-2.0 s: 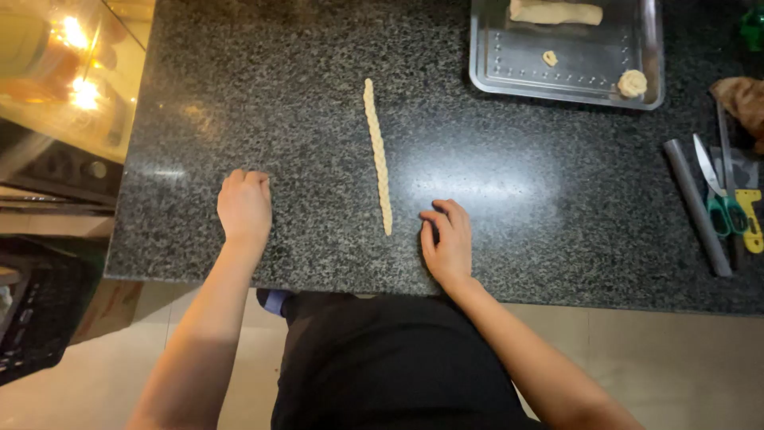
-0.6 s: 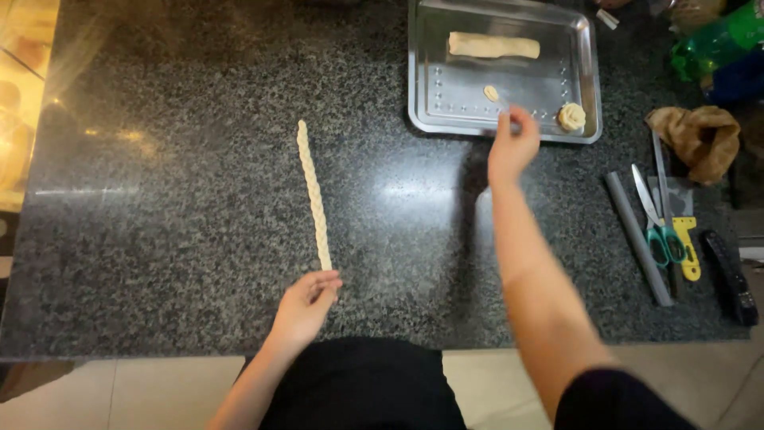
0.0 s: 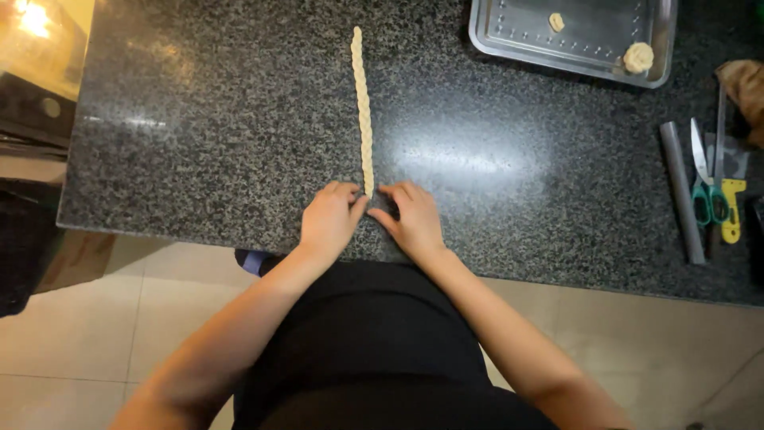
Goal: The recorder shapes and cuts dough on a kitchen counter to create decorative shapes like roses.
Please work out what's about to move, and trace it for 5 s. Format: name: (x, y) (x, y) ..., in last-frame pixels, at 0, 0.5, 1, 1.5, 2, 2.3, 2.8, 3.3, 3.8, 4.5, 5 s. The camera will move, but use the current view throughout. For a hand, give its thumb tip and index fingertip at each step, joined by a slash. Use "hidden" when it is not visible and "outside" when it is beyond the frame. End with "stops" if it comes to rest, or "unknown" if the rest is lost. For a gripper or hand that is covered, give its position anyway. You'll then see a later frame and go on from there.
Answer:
braided dough: (364, 115) (356, 111) (356, 123) stops
left hand: (366, 202)/(360, 196) (369, 178)/(368, 180) (367, 209)/(365, 206) (362, 221)/(362, 216) (363, 220)/(360, 211) (364, 213)/(359, 211) (364, 205)/(357, 206) (357, 212)/(357, 205) (363, 211)/(360, 205) (360, 195)/(359, 198) (361, 190)/(360, 195)
right hand: (371, 213)/(380, 195) (375, 190)/(367, 178) (377, 215)/(374, 208) (378, 224)/(377, 217) (372, 221)/(372, 210) (371, 212)/(377, 208) (373, 215)/(374, 202) (371, 210)/(373, 203) (371, 211)/(376, 207) (371, 213)/(371, 194) (372, 202)/(375, 197)

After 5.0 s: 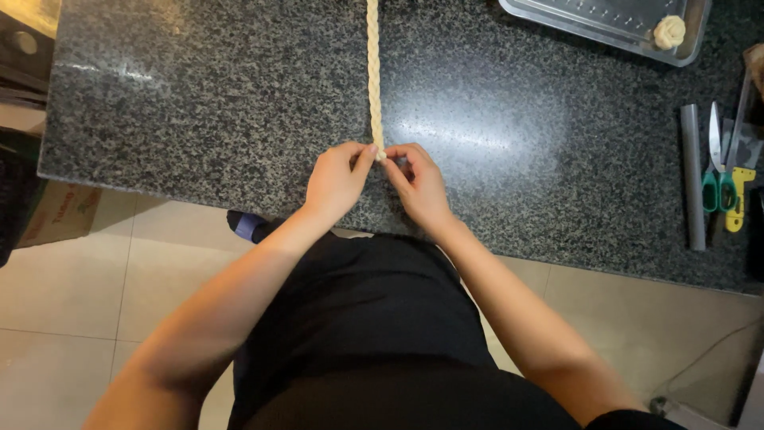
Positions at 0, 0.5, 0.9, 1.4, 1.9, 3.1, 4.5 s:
braided dough: (374, 79) (374, 89) (374, 91) (374, 89) (375, 86) (373, 56) (372, 46)
left hand: (374, 149)/(370, 155) (373, 165)/(364, 178) (369, 163)/(363, 170) (371, 177)/(370, 164) (370, 163)/(371, 157) (372, 128)/(367, 132) (371, 101)/(362, 122)
right hand: (384, 163)/(387, 158) (382, 180)/(382, 177) (379, 179)/(383, 179) (381, 176)/(388, 166) (380, 176)/(382, 161) (376, 144)/(382, 131) (376, 125)/(382, 105)

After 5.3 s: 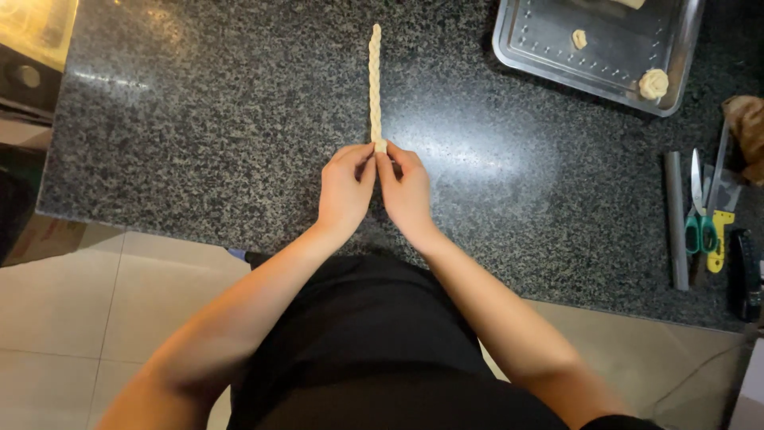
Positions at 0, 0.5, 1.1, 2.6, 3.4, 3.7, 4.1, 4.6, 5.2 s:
braided dough: (375, 92) (373, 122) (374, 128) (374, 116) (377, 108) (377, 109) (374, 144) (372, 158) (373, 161)
left hand: (371, 157)/(373, 144) (370, 184)/(368, 172) (368, 198)/(366, 186) (376, 158)/(369, 154) (375, 146)/(371, 134) (374, 143)/(374, 129) (374, 176)/(373, 162) (370, 192)/(371, 184) (372, 186)/(368, 172)
right hand: (381, 155)/(383, 141) (379, 183)/(377, 176) (373, 194)/(372, 191) (379, 169)/(382, 150) (383, 133)/(381, 139) (380, 150)/(381, 132) (381, 179)/(377, 169) (380, 195)/(375, 188) (381, 188)/(377, 177)

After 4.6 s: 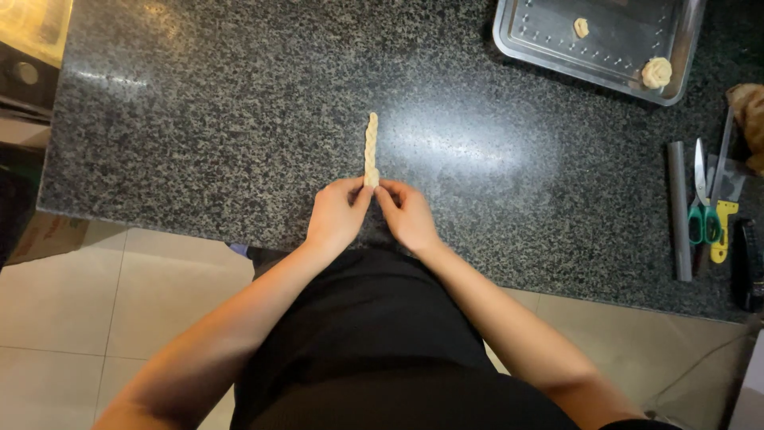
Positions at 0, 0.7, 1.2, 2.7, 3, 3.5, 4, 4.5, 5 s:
braided dough: (370, 153) (372, 155) (369, 163) (370, 141) (371, 137) (371, 131) (370, 133) (372, 136) (373, 128)
left hand: (369, 187)/(370, 179) (371, 181)/(366, 167) (369, 205)/(364, 180) (378, 161)/(370, 154) (376, 153)/(379, 156) (369, 149)/(376, 140) (363, 148)/(354, 138) (351, 138)/(350, 128) (350, 137)/(350, 127)
right hand: (379, 190)/(375, 183) (380, 183)/(376, 172) (371, 211)/(371, 188) (375, 176)/(376, 157) (371, 173)/(372, 154) (361, 170)/(363, 147) (364, 169)/(382, 142) (378, 143)/(377, 133) (380, 104)/(385, 111)

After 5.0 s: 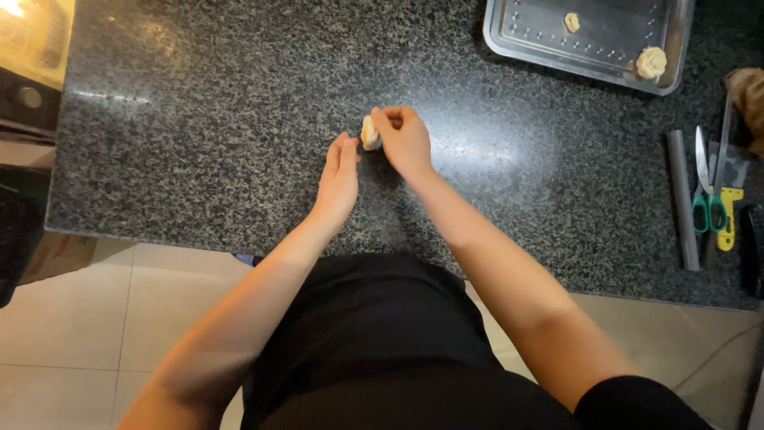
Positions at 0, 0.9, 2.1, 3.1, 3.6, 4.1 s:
braided dough: (370, 133) (386, 167) (369, 175) (395, 187) (415, 194) (409, 190)
left hand: (348, 143)/(348, 133) (379, 168)/(390, 166) (373, 173)/(377, 167) (355, 160)/(392, 168) (393, 186)/(413, 171) (364, 176)/(383, 162)
right hand: (375, 109)/(381, 116) (408, 163)/(392, 146) (399, 171)/(386, 161) (384, 212)/(407, 159) (453, 181)/(410, 176) (446, 182)/(413, 172)

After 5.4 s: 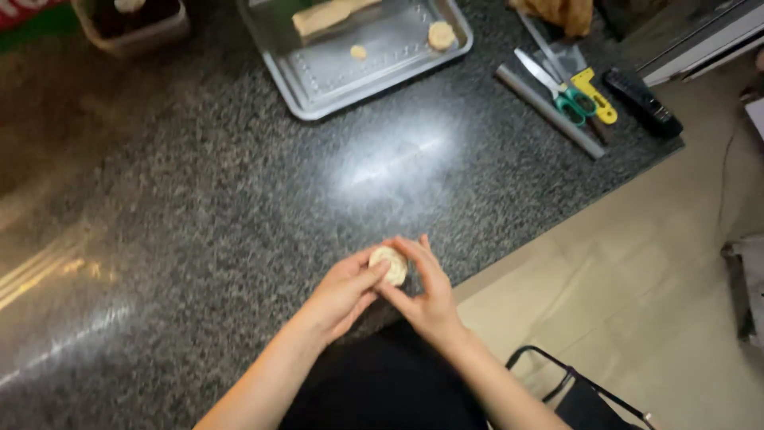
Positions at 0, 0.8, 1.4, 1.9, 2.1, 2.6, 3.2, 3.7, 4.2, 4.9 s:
braided dough: (388, 265) (395, 86) (409, 74) (406, 76) (408, 75) (415, 69) stops
rolled dough log: (334, 12) (334, 12) (334, 12) (334, 12) (334, 12) (334, 12) (334, 12) (336, 27) (370, 19) (429, 193)
left hand: (381, 258)/(397, 243) (416, 91)/(393, 63) (419, 82)/(410, 54) (418, 86)/(402, 58) (417, 86)/(408, 52) (430, 81)/(407, 44) (426, 72)/(412, 32) (325, 44)/(308, 17) (370, 11)/(364, 9) (411, 223)/(395, 202)
right hand: (383, 279)/(400, 238) (448, 113)/(455, 94) (453, 118)/(460, 97) (452, 119)/(458, 98) (451, 118)/(457, 97) (453, 116)/(460, 96) (452, 117)/(459, 97) (452, 114)/(461, 91) (447, 116)/(454, 95) (460, 127)/(463, 112)

